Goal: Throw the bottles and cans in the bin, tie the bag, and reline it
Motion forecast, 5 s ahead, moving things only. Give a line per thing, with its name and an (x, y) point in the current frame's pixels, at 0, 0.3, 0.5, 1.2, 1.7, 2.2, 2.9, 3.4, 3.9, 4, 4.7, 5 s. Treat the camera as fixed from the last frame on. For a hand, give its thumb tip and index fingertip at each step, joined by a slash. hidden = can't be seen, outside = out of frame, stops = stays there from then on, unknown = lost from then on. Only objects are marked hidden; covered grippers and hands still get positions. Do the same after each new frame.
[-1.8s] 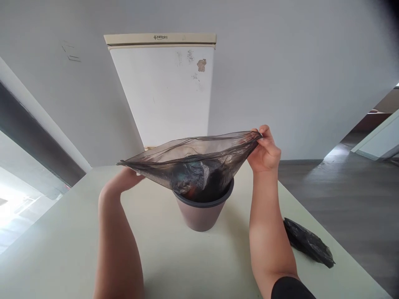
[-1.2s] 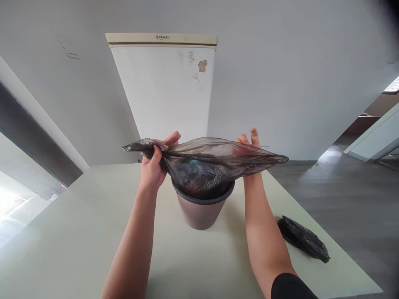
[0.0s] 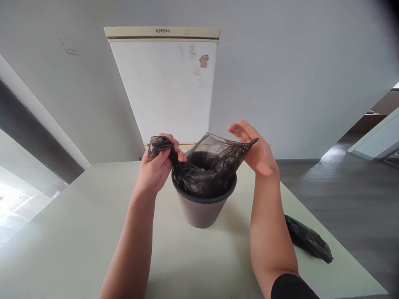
black bag of bottles and cans: (204, 170) (205, 176) (203, 178) (203, 177) (201, 176) (199, 178) (198, 180) (198, 177) (199, 175) (198, 173) (200, 177) (200, 178)
left hand: (175, 147)/(174, 144) (177, 146)/(176, 146) (179, 146)/(178, 148) (199, 166)/(197, 162) (188, 156)/(192, 153) (184, 159)/(193, 155) (190, 164)/(185, 176) (181, 149)/(187, 152) (181, 151)/(180, 151) (179, 149)/(177, 148) (176, 145)/(181, 150) (157, 139)/(164, 142)
right hand: (259, 163)/(239, 122) (236, 164)/(218, 145) (228, 168)/(225, 173) (206, 157)/(209, 154) (192, 171)/(195, 159) (200, 161)/(206, 171) (198, 163)/(194, 168) (212, 161)/(216, 169) (218, 166)/(223, 166) (222, 169)/(227, 169) (213, 138)/(213, 147) (218, 136)/(217, 143)

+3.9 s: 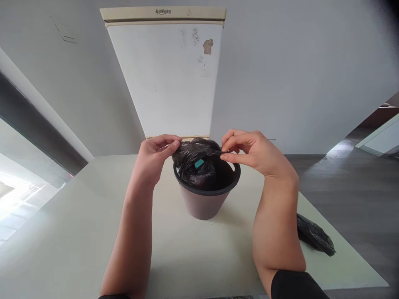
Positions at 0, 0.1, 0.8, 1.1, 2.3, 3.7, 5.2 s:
black bag of bottles and cans: (201, 166) (200, 164) (202, 168) (201, 169) (204, 171) (203, 173) (219, 145)
left hand: (182, 141)/(181, 141) (180, 139)/(178, 138) (176, 134)/(182, 139) (156, 127)/(164, 132) (204, 152)/(208, 149) (203, 153)/(201, 149) (185, 146)/(188, 142)
right hand: (221, 156)/(225, 157) (225, 159)/(230, 160) (216, 126)/(216, 137) (221, 124)/(220, 133) (199, 165)/(205, 158) (205, 157)/(217, 164) (249, 117)/(246, 122)

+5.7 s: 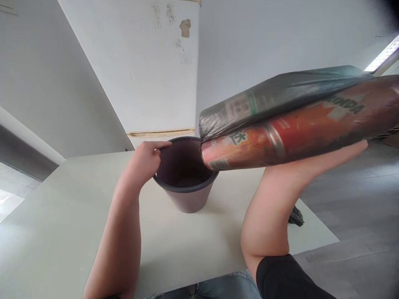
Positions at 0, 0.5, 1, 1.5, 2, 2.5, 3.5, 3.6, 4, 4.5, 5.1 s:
black bag of bottles and cans: (212, 146) (227, 157) (245, 170) (238, 167) (240, 171) (217, 165) stops
empty black bin liner: (296, 216) (296, 216) (296, 216) (296, 216) (296, 216) (292, 226) (234, 137) (195, 127) (171, 131) (183, 124) (176, 105)
left hand: (161, 153)/(171, 147) (150, 156)/(161, 145) (152, 152)/(160, 145) (153, 152)/(160, 143) (154, 150)/(161, 144) (131, 144)/(148, 136) (168, 131)/(172, 136) (178, 137)/(176, 135) (128, 118)/(134, 131) (120, 115)/(123, 141) (109, 114)/(124, 130)

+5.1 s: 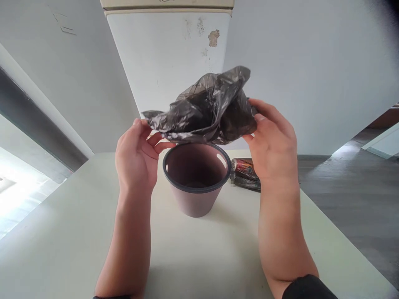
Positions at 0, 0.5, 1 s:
empty black bin liner: (203, 110) (205, 129) (209, 136)
left hand: (147, 117)/(156, 132) (141, 119)/(136, 142) (137, 122)/(132, 121)
right hand: (252, 115)/(253, 105) (258, 111)/(260, 132) (270, 110)/(265, 108)

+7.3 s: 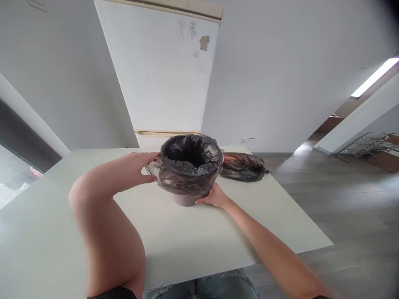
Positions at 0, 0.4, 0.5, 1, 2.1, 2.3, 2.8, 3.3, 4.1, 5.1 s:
black bag of bottles and cans: (243, 167) (243, 167) (243, 167) (243, 167) (243, 174) (244, 189) (214, 202) (198, 202) (199, 200) (171, 168)
mauve plastic bin: (188, 176) (188, 176) (188, 176) (187, 173) (192, 162) (200, 159) (225, 156) (237, 157) stops
empty black bin liner: (189, 163) (188, 163) (188, 163) (186, 160) (194, 150) (203, 147) (229, 146) (241, 148) stops
right hand: (196, 204)/(197, 177) (197, 203)/(198, 177) (196, 203)/(198, 178) (195, 199)/(198, 175) (242, 172)/(240, 166) (244, 189)/(237, 180) (213, 197)/(207, 185) (191, 187)/(189, 174) (234, 197)/(228, 184) (190, 184)/(190, 182)

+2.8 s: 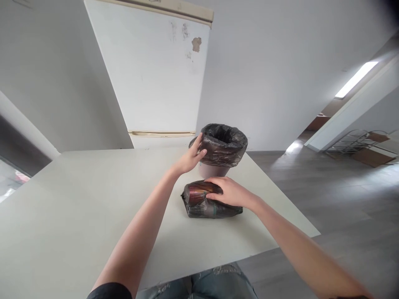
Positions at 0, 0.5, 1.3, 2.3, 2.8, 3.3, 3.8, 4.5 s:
black bag of bottles and cans: (209, 200) (193, 201) (194, 198) (166, 168) (167, 169) (168, 170) (171, 170) (164, 175)
mauve plastic bin: (219, 155) (230, 155) stops
empty black bin liner: (222, 145) (233, 147) stops
left hand: (208, 150)/(203, 132) (184, 129)/(187, 132) (162, 125)/(141, 146) (177, 180)/(177, 173) (163, 182)/(169, 174) (170, 178)/(173, 175) (160, 171)/(161, 177) (138, 171)/(135, 177)
right hand: (207, 195)/(202, 184) (185, 186)/(184, 173) (228, 194)/(222, 182) (185, 183)/(185, 181) (185, 183)/(183, 176) (189, 181)/(190, 184) (191, 184)/(192, 184) (198, 180)/(197, 181)

